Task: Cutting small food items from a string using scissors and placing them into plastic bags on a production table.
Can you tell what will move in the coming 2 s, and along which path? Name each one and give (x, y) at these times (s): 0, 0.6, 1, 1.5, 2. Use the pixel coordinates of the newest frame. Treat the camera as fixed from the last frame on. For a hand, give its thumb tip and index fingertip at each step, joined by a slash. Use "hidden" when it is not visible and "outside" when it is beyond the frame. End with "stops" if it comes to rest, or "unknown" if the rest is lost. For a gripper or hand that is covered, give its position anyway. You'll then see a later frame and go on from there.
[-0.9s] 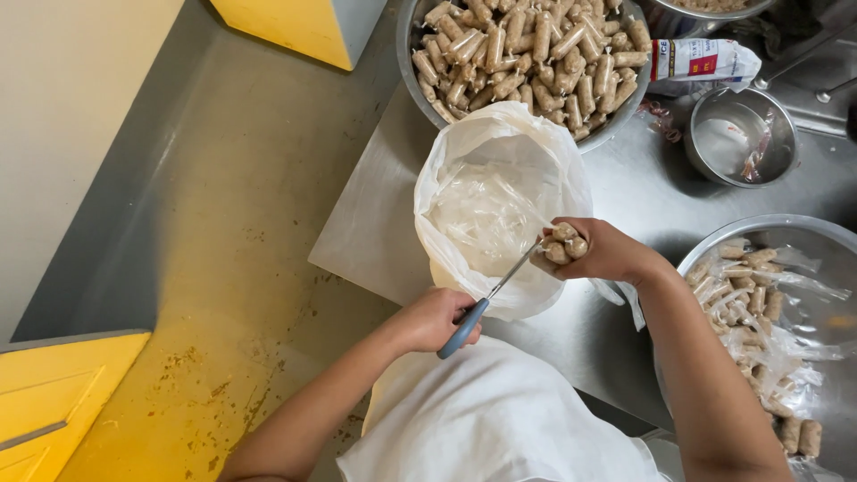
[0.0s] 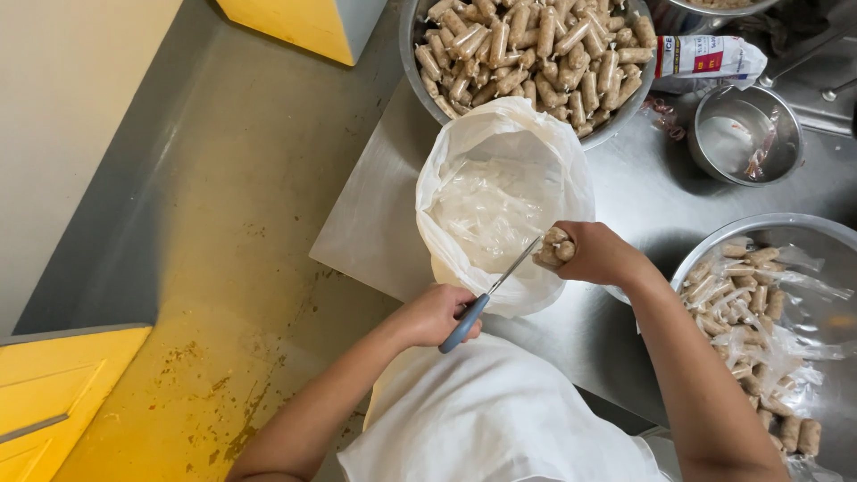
blue-handled scissors: (482, 303) (533, 315) (525, 303) (523, 304) (521, 295)
bunch of small wrapped sausages: (557, 246) (606, 182) (607, 196) (597, 199) (592, 206)
left hand: (475, 333)/(477, 322) (543, 341)/(544, 346) (537, 322)/(537, 331) (535, 328)/(537, 333) (535, 315)/(541, 324)
right hand: (564, 277)/(546, 248) (601, 172)/(590, 165) (607, 186)/(598, 171) (596, 188)/(592, 175) (592, 194)/(587, 183)

